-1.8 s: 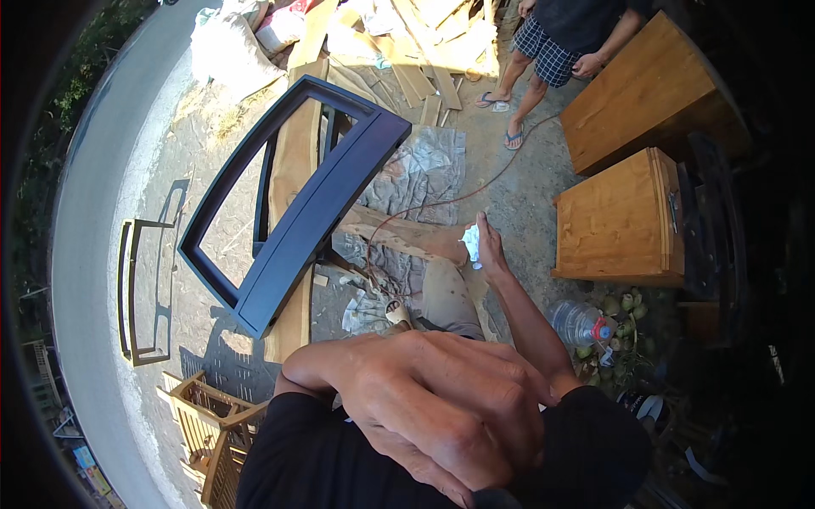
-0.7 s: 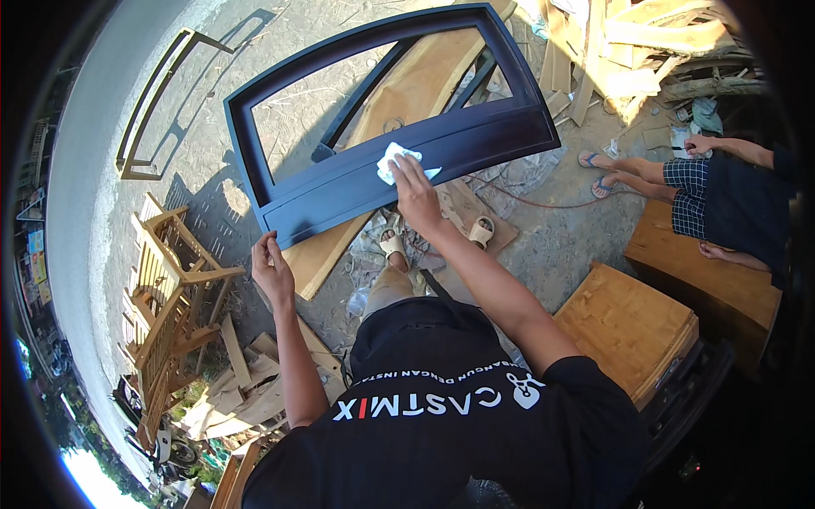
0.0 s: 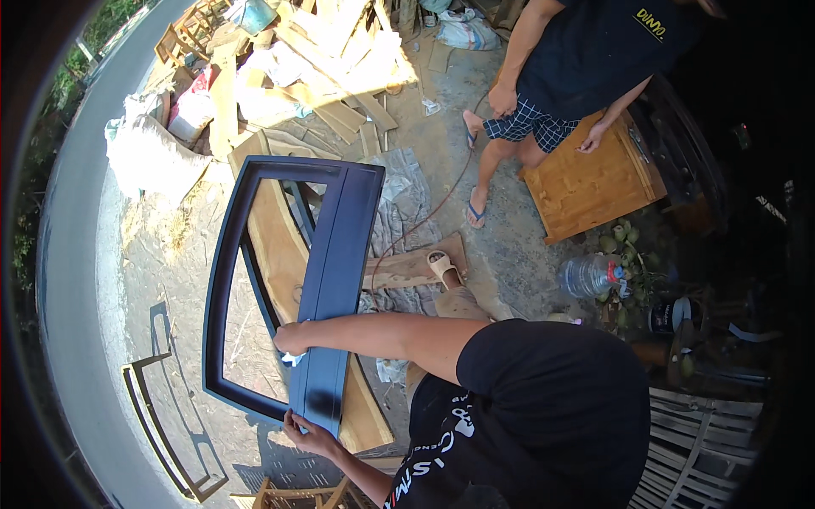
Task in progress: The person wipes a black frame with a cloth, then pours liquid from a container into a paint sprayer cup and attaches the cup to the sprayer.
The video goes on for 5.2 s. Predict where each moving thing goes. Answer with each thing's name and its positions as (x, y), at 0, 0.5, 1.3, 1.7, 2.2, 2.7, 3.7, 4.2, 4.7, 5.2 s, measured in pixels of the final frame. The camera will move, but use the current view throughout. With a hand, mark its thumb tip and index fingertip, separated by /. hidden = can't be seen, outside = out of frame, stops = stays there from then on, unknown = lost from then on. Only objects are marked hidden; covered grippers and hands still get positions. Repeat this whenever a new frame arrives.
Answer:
black wooden frame: (295, 290) (357, 297) (509, 287) (509, 287) (509, 287) (509, 287) (509, 287) (509, 287) (291, 310) (286, 313)
white cloth: (292, 355) (315, 297) (291, 301) (283, 303) (302, 209) (307, 235) (323, 311) (255, 196) (232, 283) (292, 400)
left hand: (292, 417)/(289, 412) (317, 317)/(293, 301) (289, 350)/(286, 340) (290, 304)/(287, 295) (306, 217)/(303, 209) (299, 274)/(293, 266) (321, 311)/(321, 307) (247, 430)/(264, 374) (314, 437)/(308, 444) (316, 421)/(309, 422)
right hand: (297, 351)/(293, 349) (314, 296)/(309, 285) (464, 275)/(457, 269) (477, 268)/(471, 264) (496, 282)/(492, 278) (493, 280)/(487, 278) (337, 314)/(319, 300) (255, 195)/(255, 187) (233, 291)/(230, 285) (298, 407)/(293, 404)

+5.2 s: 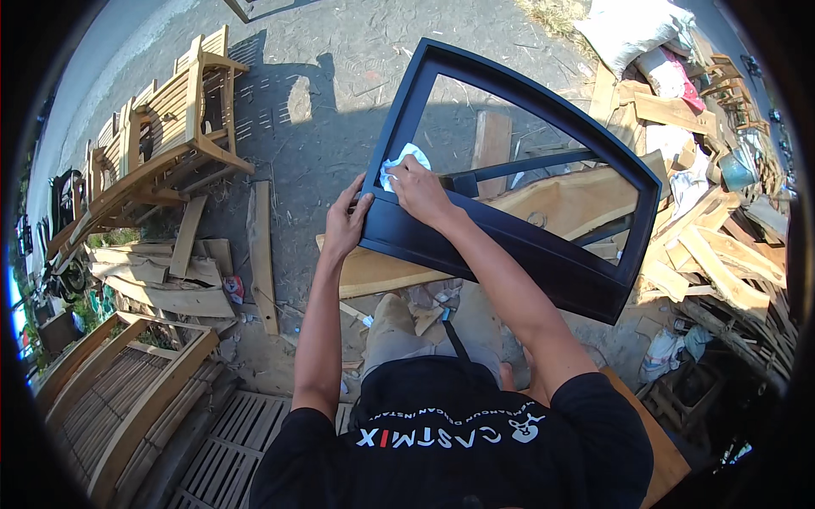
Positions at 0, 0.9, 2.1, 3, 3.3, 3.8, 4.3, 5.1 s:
black wooden frame: (512, 185) (505, 195) (498, 201) (518, 199) (514, 187) (481, 195) (479, 192) (519, 189)
white cloth: (404, 165) (522, 82) (538, 235) (554, 246) (404, 227) (416, 111) (382, 189) (477, 247)
left hand: (370, 194)/(364, 177) (359, 199)/(353, 183) (339, 182)/(332, 171) (356, 192)/(356, 175) (357, 210)/(360, 192) (389, 235)/(369, 205) (389, 247)/(353, 194) (389, 206)/(376, 175)
right hand: (393, 173)/(395, 163) (524, 74)/(524, 79) (530, 245)/(532, 239) (540, 248)/(549, 233) (407, 251)/(390, 239) (389, 143)/(409, 138) (370, 208)/(383, 203) (440, 261)/(462, 231)

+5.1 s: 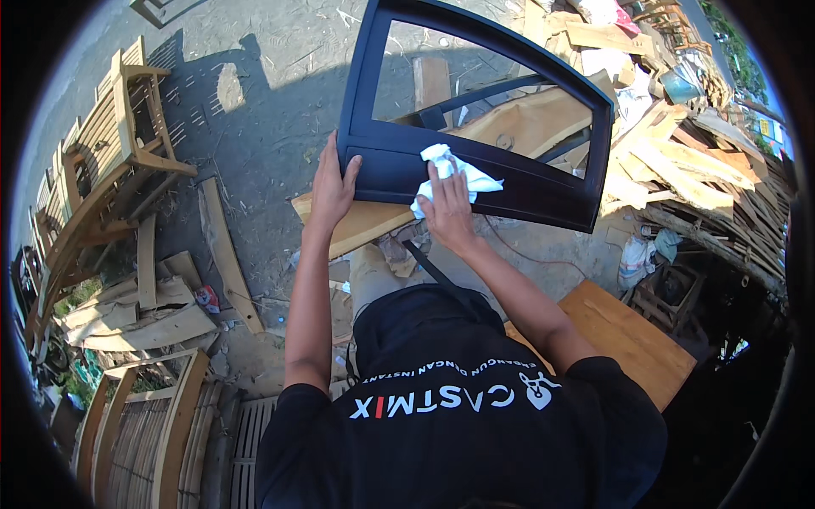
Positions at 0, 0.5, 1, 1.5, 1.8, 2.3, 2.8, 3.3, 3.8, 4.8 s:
black wooden frame: (478, 115) (464, 135) (444, 129) (452, 138) (465, 131) (457, 120) (457, 122) (463, 123) (472, 121) (511, 137)
white cloth: (452, 176) (557, 195) (581, 134) (535, 62) (431, 16) (560, 81) (582, 136) (551, 195) (404, 161) (492, 318)
left hand: (358, 157)/(336, 131) (330, 144)/(309, 135) (305, 128)/(285, 124) (335, 71)/(317, 80) (351, 66)/(331, 72) (357, 65)/(330, 65) (334, 98)/(322, 98) (337, 161)/(323, 148) (331, 170)/(328, 153) (500, 339)/(489, 345)
right hand: (420, 199)/(433, 165) (554, 194)/(560, 187) (599, 131)/(600, 129) (522, 48)/(521, 52) outside/(394, 4) (561, 67)/(558, 69) (592, 136)/(589, 139) (537, 201)/(546, 194) (402, 204)/(402, 189) (488, 341)/(494, 338)

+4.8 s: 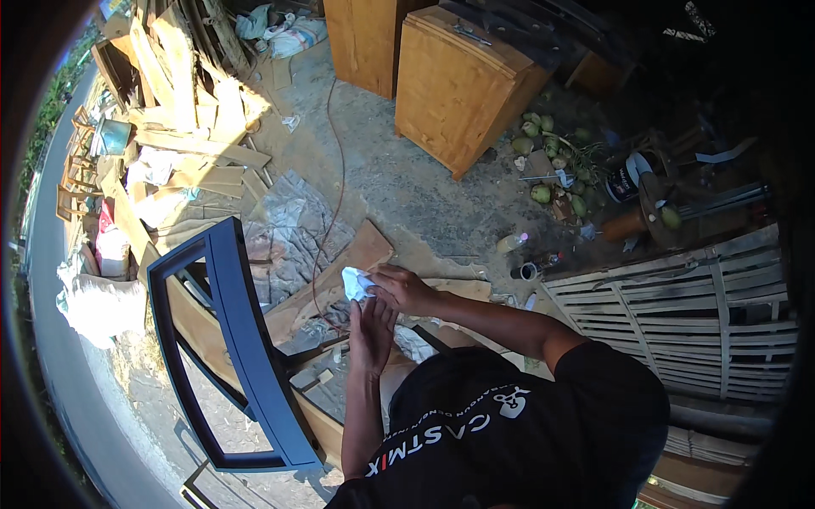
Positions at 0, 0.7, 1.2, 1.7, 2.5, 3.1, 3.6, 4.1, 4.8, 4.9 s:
white cloth: (358, 284) (518, 51) (490, 50) (490, 50) hidden hidden hidden hidden hidden hidden
paint spray gun with cup: hidden hidden hidden hidden (675, 189) (675, 189) (669, 205) (703, 188) (668, 195) (649, 207)
round spray cup lid: hidden hidden hidden hidden (680, 181) (680, 181) (675, 197) (710, 185) (694, 190) (685, 202)
left hand: (354, 303)/(380, 288) (571, 120)/(594, 146) (539, 95)/(552, 115) (457, 275)/(457, 250) (503, 209)/(508, 202) (516, 224)/(522, 221) (533, 211)/(535, 209) (630, 186)/(629, 178) (652, 205)/(667, 214) (628, 213)/(646, 229)
right hand: (376, 290)/(372, 279) (521, 52)/(534, 51) (509, 268)/(507, 272) (575, 262)/(576, 262) (663, 210)/(665, 217) (674, 208)/(681, 211) (667, 224)/(666, 221) (691, 205)/(693, 204) (675, 174)/(692, 208) (669, 185)/(682, 220)

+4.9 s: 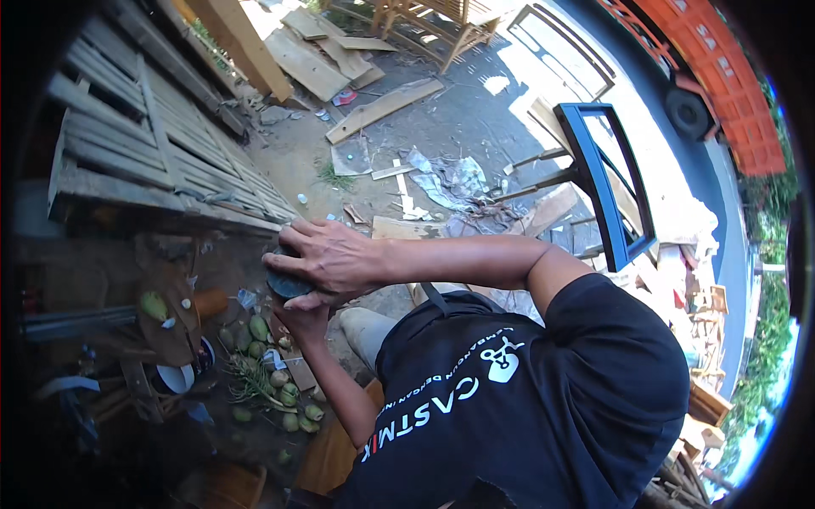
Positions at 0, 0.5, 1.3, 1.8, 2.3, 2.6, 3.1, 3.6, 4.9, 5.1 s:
paint spray gun with cup: (295, 290) (439, 214) (520, 101) (519, 98) (506, 78) (507, 81) (588, 79) (557, 41) (553, 71) (558, 73)
round spray cup lid: (290, 279) (536, 178) (552, 127) (558, 130) stops
small spray nozzle cap: hidden hidden hidden hidden hidden hidden (537, 27) (525, 23) (544, 53) (550, 53)
left hand: (332, 283)/(288, 264) (455, 232)/(441, 200) (526, 122)/(508, 85) (537, 67)/(540, 67) (501, 65)/(499, 66) (512, 58)/(512, 60) (534, 21)/(537, 26) (521, 25)/(530, 24) (544, 51)/(552, 57) (547, 50)/(558, 55)
right hand: (296, 314)/(273, 258) (533, 171)/(533, 159) (536, 128)/(545, 115) (530, 133)/(525, 115) (506, 102)/(508, 91) (504, 106)/(505, 100) (563, 74)/(563, 75) (537, 35)/(533, 40) (529, 55)/(530, 60) (534, 55)/(532, 58)

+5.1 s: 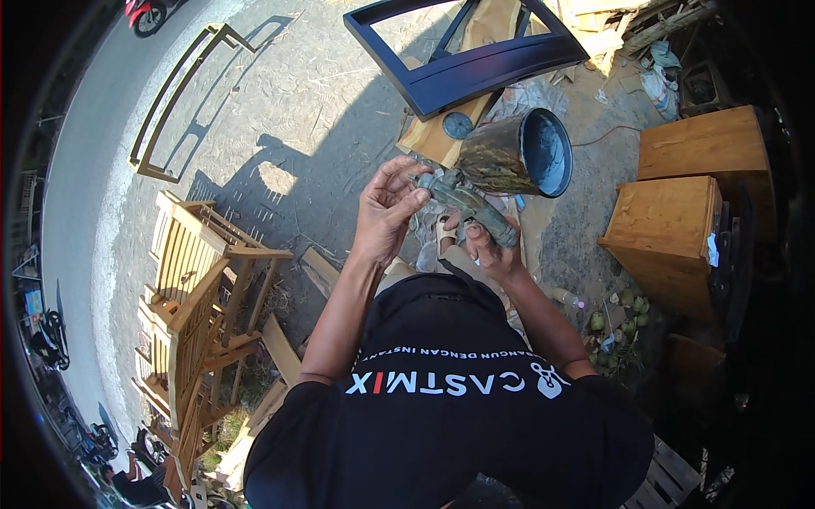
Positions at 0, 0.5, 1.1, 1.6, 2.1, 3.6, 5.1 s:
paint spray gun with cup: (497, 176) (486, 168) (489, 162) (494, 159) (477, 149) (453, 139) (475, 140)
small spray nozzle cap: (424, 183) (405, 185) (405, 175) (407, 156) (384, 152) (376, 150) (387, 162)
left hand: (422, 192)/(411, 160) (405, 192)/(409, 162) (398, 183)/(396, 134) (412, 165)/(399, 120) (383, 171)/(377, 117) (371, 164)/(376, 116) (379, 179)/(378, 120)
right hand: (464, 227)/(452, 222) (455, 226)/(440, 217) (461, 216)/(439, 201) (461, 212)/(440, 197) (445, 205)/(426, 190) (426, 201)/(417, 190) (440, 209)/(424, 189)

